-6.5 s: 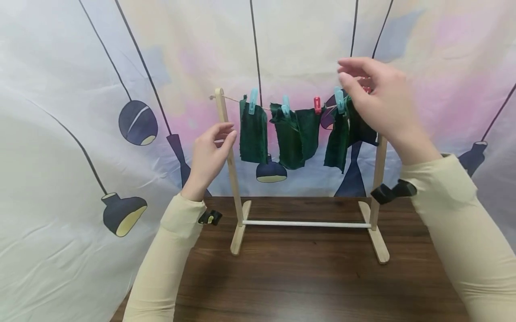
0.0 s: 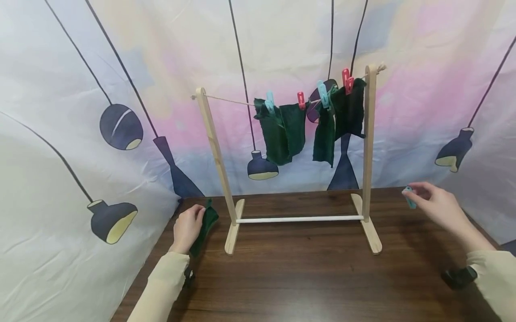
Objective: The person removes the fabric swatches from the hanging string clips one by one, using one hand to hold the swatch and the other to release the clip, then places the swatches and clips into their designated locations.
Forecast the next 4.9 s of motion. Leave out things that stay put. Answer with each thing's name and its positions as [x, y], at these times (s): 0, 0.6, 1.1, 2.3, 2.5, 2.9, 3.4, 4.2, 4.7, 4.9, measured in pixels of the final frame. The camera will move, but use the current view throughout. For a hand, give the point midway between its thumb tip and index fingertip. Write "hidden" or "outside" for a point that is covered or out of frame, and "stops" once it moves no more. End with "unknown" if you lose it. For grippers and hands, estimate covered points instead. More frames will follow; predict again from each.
dark green fabric swatch: [206, 226] [211, 235] [214, 236] [216, 240] [218, 241] stops
light blue clothespin: [410, 198] [404, 215] [393, 227] [383, 237] [385, 239] stops
left hand: [198, 210] [204, 216] [206, 219] [210, 230] [213, 229] [216, 229] [215, 230] [213, 227] [207, 209] [206, 200]
right hand: [402, 188] [397, 206] [386, 218] [376, 229] [377, 231] [378, 231] [379, 231] [381, 230] [384, 213] [383, 201]

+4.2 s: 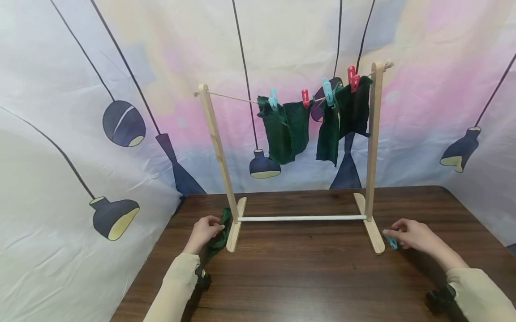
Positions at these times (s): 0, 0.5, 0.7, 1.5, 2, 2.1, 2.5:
left hand: [214, 225] [209, 207] [208, 198] [213, 162] [227, 142] [231, 139] [244, 131]
right hand: [385, 230] [388, 214] [387, 201] [388, 142] [362, 114] [354, 109] [319, 98]

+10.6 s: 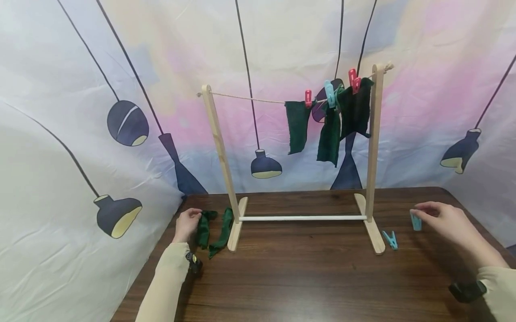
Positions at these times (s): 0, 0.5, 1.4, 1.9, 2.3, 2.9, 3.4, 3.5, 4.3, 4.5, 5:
light blue clothespin: [416, 220] [412, 229] [414, 241] [414, 242] [415, 243] [415, 243] [415, 243] [415, 243] hidden hidden hidden
left hand: [193, 214] [197, 220] [199, 222] [195, 220] [194, 209] [213, 187] [231, 160] [235, 154] [274, 130] [279, 131] unknown
right hand: [409, 209] [408, 219] [404, 232] [405, 228] [398, 215] [389, 193] [373, 164] [365, 159] [319, 110] [314, 106] unknown

